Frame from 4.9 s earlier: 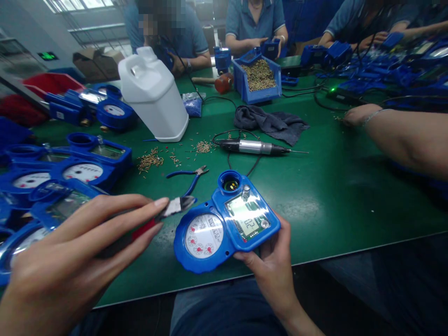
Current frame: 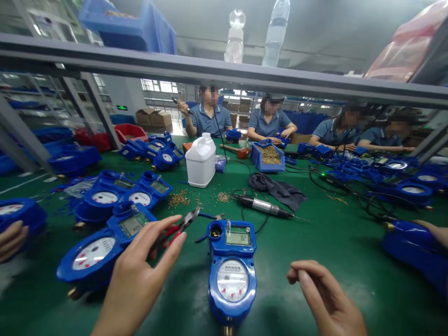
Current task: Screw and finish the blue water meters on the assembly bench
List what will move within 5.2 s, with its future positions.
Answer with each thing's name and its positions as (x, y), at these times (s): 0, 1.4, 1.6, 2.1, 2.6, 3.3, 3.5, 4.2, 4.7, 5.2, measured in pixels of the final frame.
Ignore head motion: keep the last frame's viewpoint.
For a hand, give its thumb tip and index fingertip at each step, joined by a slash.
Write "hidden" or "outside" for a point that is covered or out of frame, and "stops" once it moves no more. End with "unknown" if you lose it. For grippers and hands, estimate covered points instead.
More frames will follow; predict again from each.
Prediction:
red-handled cutters: (175, 230) (283, 181) (282, 183) stops
black and silver electric screwdriver: (264, 206) (264, 206) (264, 206) (260, 203) (259, 206) (263, 185) (278, 170) (260, 171) (259, 171) (263, 173)
right hand: (298, 275)/(292, 270) (282, 174)/(282, 176) (281, 177)/(281, 178) (253, 194)/(253, 196) (263, 203)/(260, 205) (260, 191)/(262, 189) (269, 172)/(266, 168) (248, 176)/(250, 171) (246, 176)/(249, 177) (251, 176)/(249, 172)

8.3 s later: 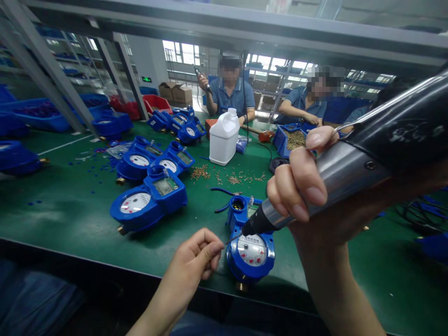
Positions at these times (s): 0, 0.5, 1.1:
small screw: (224, 245) (236, 248) (236, 249)
left hand: (221, 240)/(219, 252) (230, 254)/(226, 236) (235, 251)/(240, 230)

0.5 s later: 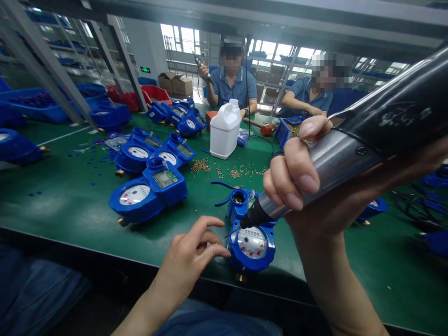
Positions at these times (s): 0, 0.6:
left hand: (227, 244)/(224, 227) (232, 241)/(237, 221)

